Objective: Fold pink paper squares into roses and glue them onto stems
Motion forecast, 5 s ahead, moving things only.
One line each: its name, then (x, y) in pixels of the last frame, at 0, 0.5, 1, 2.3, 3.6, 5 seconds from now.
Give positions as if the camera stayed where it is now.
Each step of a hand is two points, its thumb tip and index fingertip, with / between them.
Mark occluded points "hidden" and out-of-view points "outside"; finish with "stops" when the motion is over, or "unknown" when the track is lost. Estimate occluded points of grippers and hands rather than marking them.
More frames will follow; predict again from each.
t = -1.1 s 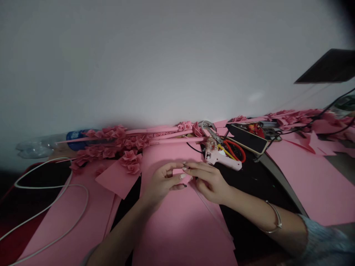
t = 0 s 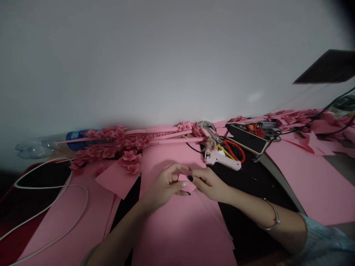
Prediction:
small folded pink paper: (187, 183) (186, 179) (187, 178) (186, 173) (185, 169) (186, 177)
left hand: (191, 183)/(189, 172) (189, 177)/(186, 167) (187, 175)/(185, 166) (179, 174)/(184, 163) (180, 170)/(183, 162) (186, 174)/(186, 191)

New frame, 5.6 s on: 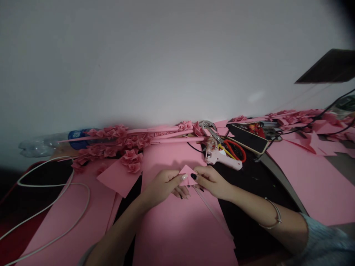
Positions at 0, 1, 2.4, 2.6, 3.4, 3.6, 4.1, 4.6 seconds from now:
small folded pink paper: (187, 176) (187, 176) (187, 177) (187, 176) (188, 177) (188, 177) (188, 177) (185, 168)
left hand: (188, 175)/(188, 188) (187, 177)/(187, 189) (189, 175)/(187, 188) (188, 173)/(188, 187) (188, 177)/(191, 190) (188, 177)/(190, 190) (187, 177)/(190, 190) (182, 173)/(179, 186)

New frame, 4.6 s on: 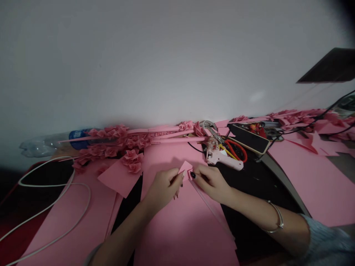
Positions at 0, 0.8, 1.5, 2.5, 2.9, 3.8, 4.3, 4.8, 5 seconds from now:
small folded pink paper: (186, 168) (190, 176) (190, 173) (187, 173) (190, 171) (188, 176) (185, 175) (181, 175) (181, 174)
left hand: (183, 173)/(180, 186) (188, 194)/(192, 197) (184, 171)/(187, 172) (181, 175)/(186, 179) (182, 177)/(185, 181) (193, 175)/(195, 173) (188, 171)/(191, 169) (187, 169)/(189, 169) (186, 170)/(188, 169)
right hand: (194, 174)/(201, 183) (192, 183)/(193, 190) (193, 170)/(203, 183) (195, 177)/(188, 167) (198, 175)/(189, 165) (199, 172)/(191, 170) (197, 173)/(190, 170) (197, 180)/(186, 168) (198, 180)/(185, 168)

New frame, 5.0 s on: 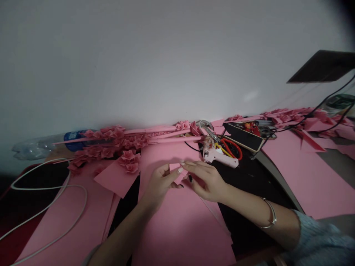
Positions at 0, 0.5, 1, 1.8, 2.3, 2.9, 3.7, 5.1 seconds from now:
small folded pink paper: (178, 173) (178, 173) (185, 180) (186, 180) (187, 176) (186, 168) (185, 170) (183, 170)
left hand: (183, 168)/(185, 167) (183, 169)/(185, 168) (192, 177)/(192, 180) (191, 178)/(194, 181) (187, 175)/(192, 172) (179, 169)/(182, 161) (179, 173)/(183, 161) (175, 173)/(182, 166)
right hand: (194, 178)/(182, 166) (195, 180)/(181, 167) (189, 172)/(198, 181) (190, 172)/(199, 185) (193, 167)/(198, 180) (191, 169)/(200, 179) (190, 173)/(199, 181) (190, 173)/(199, 182)

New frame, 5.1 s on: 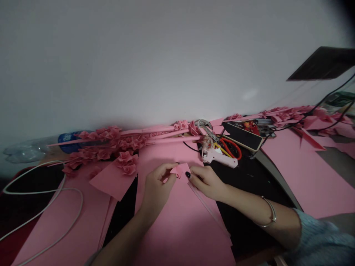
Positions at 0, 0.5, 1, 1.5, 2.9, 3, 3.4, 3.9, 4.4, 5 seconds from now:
left hand: (173, 174)/(180, 167) (175, 168)/(180, 166) (180, 166)/(181, 182) (183, 173)/(182, 191) (183, 177)/(184, 188) (183, 176)/(183, 187) (183, 178)/(184, 188) (183, 180)/(187, 188) (183, 173)/(183, 185) (181, 176)/(180, 181)
right hand: (189, 174)/(198, 184) (188, 170)/(197, 181) (187, 174)/(196, 185) (187, 173)/(196, 185) (187, 173)/(195, 184) (187, 175)/(196, 184) (186, 182)/(190, 184) (186, 180)/(188, 183) (185, 179)/(190, 183) (184, 178)/(187, 180)

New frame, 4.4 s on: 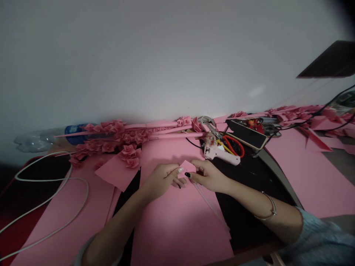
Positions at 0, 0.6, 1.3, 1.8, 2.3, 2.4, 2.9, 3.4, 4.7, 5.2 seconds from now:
left hand: (185, 168)/(185, 180) (183, 170)/(182, 176) (183, 167)/(183, 171) (186, 167)/(186, 170) (186, 170)/(184, 172) (186, 171)/(184, 171) (187, 173)/(184, 173) (187, 165)/(185, 165) (189, 175)/(184, 176) (189, 174)/(183, 176)
right hand: (187, 174)/(192, 177) (187, 173)/(189, 175) (186, 175)/(187, 166) (188, 171)/(193, 170) (189, 170)/(192, 168) (188, 170)/(191, 168) (190, 169)/(192, 172) (190, 169)/(193, 173) stops

